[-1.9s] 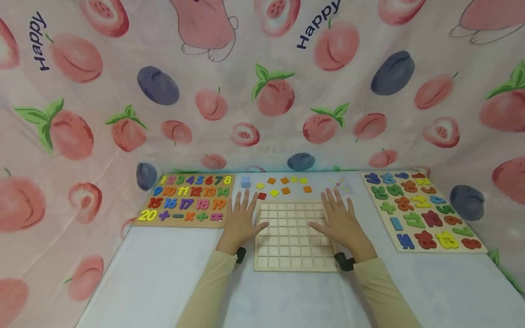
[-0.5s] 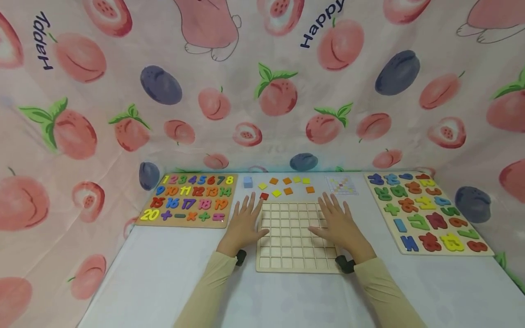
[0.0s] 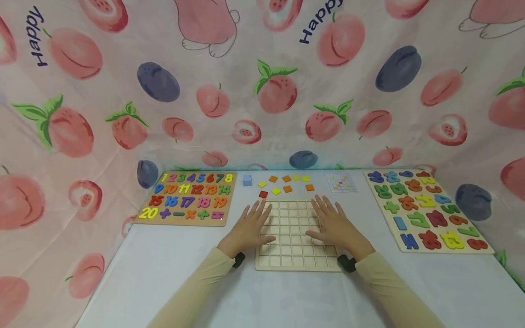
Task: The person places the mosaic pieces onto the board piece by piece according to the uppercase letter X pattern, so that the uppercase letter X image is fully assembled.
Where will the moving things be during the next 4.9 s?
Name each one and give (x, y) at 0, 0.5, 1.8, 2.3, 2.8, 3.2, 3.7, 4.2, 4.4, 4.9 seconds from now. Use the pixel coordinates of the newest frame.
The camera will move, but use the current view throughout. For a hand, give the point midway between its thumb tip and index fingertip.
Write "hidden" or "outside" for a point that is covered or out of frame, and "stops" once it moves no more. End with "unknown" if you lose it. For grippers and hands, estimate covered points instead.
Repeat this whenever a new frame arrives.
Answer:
right hand: (310, 216) (308, 223) (300, 216) (296, 197) (288, 187) (280, 186) (277, 188) (277, 190) stops

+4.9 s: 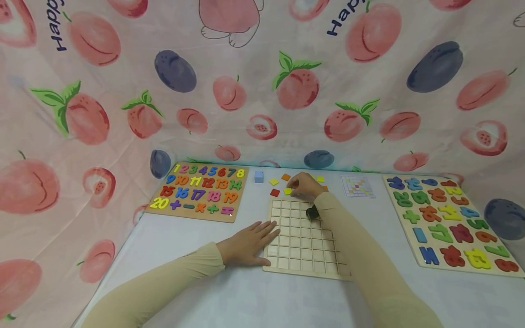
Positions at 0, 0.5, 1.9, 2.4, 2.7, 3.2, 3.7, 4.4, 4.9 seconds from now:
yellow square mosaic tile: (288, 191) (288, 191) (288, 198) (286, 209) stops
right hand: (290, 192) (290, 192) (291, 200) (289, 211) (288, 211) (289, 213) (288, 213) (289, 212) (291, 207)

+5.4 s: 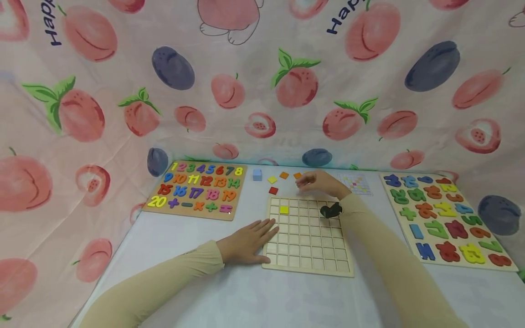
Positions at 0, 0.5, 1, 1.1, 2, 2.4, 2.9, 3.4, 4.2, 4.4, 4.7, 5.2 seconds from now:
yellow square mosaic tile: (272, 179) (272, 179) (272, 179) (272, 179) (272, 179) (273, 183) (273, 183) (274, 185) (283, 185) stops
right hand: (299, 186) (292, 175) (280, 176) (279, 177) (273, 180) (276, 183) (274, 183) (277, 184) (285, 185) stops

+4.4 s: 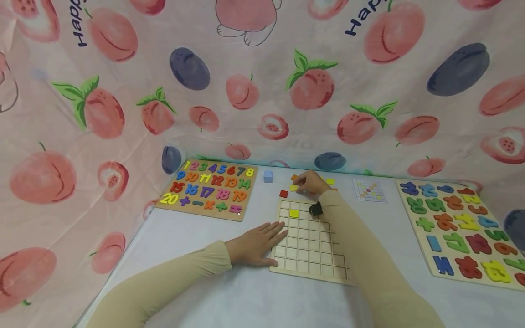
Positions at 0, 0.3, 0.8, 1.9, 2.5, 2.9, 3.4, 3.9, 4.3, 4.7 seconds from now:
yellow square mosaic tile: (294, 188) (294, 188) (295, 188) (303, 192) (304, 210) (304, 218) (304, 221) stops
right hand: (296, 188) (296, 189) (297, 189) (305, 193) (306, 212) (306, 220) stops

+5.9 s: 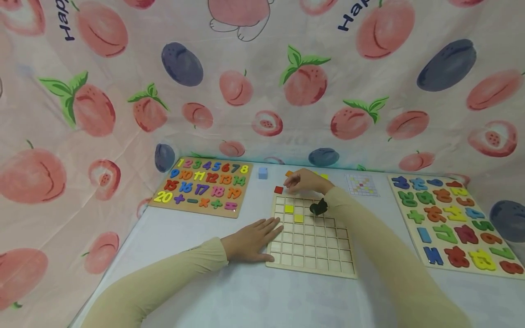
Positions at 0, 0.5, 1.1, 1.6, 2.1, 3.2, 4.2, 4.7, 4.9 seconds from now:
red square mosaic tile: (279, 190) (279, 190) (277, 190) (279, 189) (288, 188) (289, 188) (290, 185) (292, 184) (295, 185)

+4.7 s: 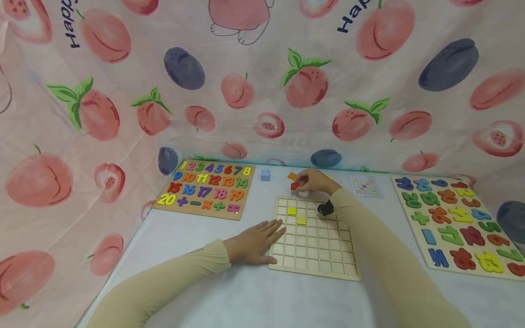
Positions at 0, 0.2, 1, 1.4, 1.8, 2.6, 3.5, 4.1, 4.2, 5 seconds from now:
red square mosaic tile: (294, 186) (297, 187) (307, 208) (312, 220) (314, 227) stops
right hand: (297, 187) (300, 188) (309, 210) (313, 222) (315, 229) (314, 231) (315, 230) (315, 229) (316, 228) (331, 194)

